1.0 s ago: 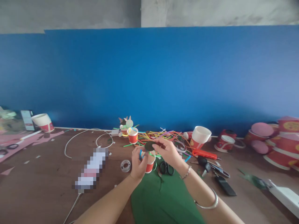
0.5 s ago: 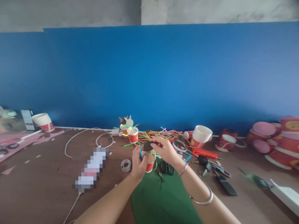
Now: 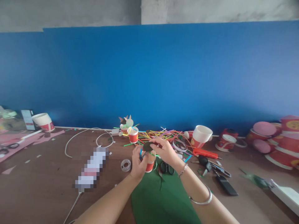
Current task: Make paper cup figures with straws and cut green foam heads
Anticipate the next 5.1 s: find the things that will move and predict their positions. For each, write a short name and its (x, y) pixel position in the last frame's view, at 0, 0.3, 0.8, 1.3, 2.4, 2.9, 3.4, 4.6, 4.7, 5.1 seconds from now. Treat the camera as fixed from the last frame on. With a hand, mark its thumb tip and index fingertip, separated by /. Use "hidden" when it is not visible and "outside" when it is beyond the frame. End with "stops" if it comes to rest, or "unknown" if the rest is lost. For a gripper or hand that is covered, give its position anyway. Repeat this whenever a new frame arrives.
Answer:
red paper cup with straw arms: (150, 163) (149, 163) (149, 163) (148, 162) (147, 162) (144, 160) stops
green foam circle head: (148, 147) (147, 146) (146, 145) (147, 146) (143, 144) (139, 142) stops
white marker with red end: hidden hidden (158, 147) (158, 147) hidden hidden hidden hidden hidden (166, 139)
right hand: (152, 145)/(147, 143) (151, 145)/(147, 143) (162, 136)/(158, 137) (166, 145)/(165, 149) (159, 144)/(156, 145) (149, 145)/(147, 146) (146, 148)/(147, 148) (157, 138)/(156, 143) (156, 144)/(155, 146) (165, 143)/(159, 139)

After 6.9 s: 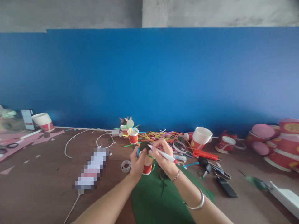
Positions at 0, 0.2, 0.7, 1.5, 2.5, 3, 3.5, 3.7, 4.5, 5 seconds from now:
white marker with red end: (164, 154) (165, 154) (167, 154) (167, 153) (167, 152) (159, 156) stops

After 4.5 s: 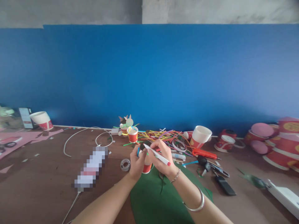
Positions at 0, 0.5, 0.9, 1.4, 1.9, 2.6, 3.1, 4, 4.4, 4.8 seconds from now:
red paper cup with straw arms: (147, 164) (147, 164) (147, 163) (146, 161) (147, 159) (146, 158) (147, 158) (145, 157) (144, 155) (143, 154)
green foam circle head: (144, 146) (145, 146) (145, 146) (143, 143) (143, 142) (142, 142) (142, 141) (139, 140) (133, 141) (131, 141)
white marker with red end: (157, 155) (158, 155) (164, 151) (172, 137) (177, 154) (174, 148) (173, 148) (166, 151) (160, 144) (154, 139)
left hand: (146, 148)/(146, 150) (146, 149)/(146, 150) (146, 148)/(146, 149) (143, 146)/(143, 147) (144, 147)/(142, 144) (143, 148)/(144, 144) (144, 147)/(144, 144) (141, 145)/(141, 144) (136, 145)/(135, 142) (134, 145)/(133, 142)
right hand: (150, 150)/(152, 151) (150, 150)/(152, 151) (156, 144)/(153, 140) (165, 134)/(165, 135) (171, 147)/(168, 145) (169, 146)/(169, 151) (167, 146)/(166, 149) (159, 150)/(156, 149) (154, 145)/(154, 148) (150, 141)/(153, 146)

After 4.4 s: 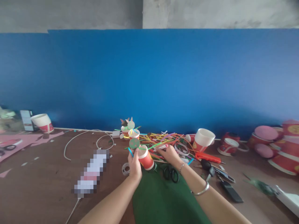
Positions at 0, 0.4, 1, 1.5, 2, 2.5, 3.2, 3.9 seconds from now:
red paper cup with straw arms: (146, 159) (145, 158) (146, 159) (149, 160) (151, 162) (150, 162) (150, 163) (149, 167)
green foam circle head: (135, 144) (132, 144) (135, 146) (137, 147) (140, 148) (143, 146) (144, 144) (148, 149)
white marker with red end: (162, 147) (156, 143) (150, 138) (162, 138) hidden hidden hidden hidden
left hand: (137, 148)/(137, 145) (136, 148)/(135, 145) (139, 150)/(136, 147) (140, 150)/(139, 149) (145, 152)/(142, 148) (145, 151)/(144, 148) (144, 150)/(144, 148) (151, 151)/(151, 149)
right hand: (156, 148)/(156, 151) (152, 144)/(155, 149) (144, 141)/(145, 145) (158, 143)/(158, 147) unknown

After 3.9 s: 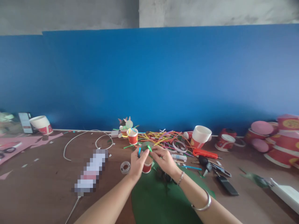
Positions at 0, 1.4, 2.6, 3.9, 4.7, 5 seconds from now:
red paper cup with straw arms: (147, 164) (143, 163) (151, 170) (149, 168) (150, 170) (150, 170)
green foam circle head: (146, 147) (135, 145) (149, 151) hidden hidden hidden
thin white tape roll: (179, 146) (179, 146) (179, 146) (167, 138) (157, 144) (157, 144)
left hand: (148, 149)/(149, 147) (137, 145)/(136, 147) (151, 155)/(153, 149) (146, 151)/(148, 150) (151, 154)/(152, 153) (152, 154)/(153, 149)
right hand: (151, 152)/(151, 161) (164, 173)/(164, 172) (154, 152)/(155, 154) (167, 144)/(166, 146) (157, 152)/(154, 153) (156, 152)/(154, 154)

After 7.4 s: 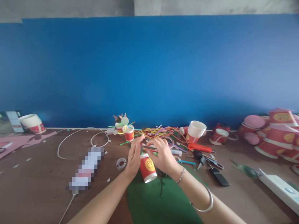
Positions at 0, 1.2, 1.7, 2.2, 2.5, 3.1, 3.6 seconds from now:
left hand: (138, 144)/(143, 137) (141, 145)/(142, 146) (143, 146)/(144, 146) unknown

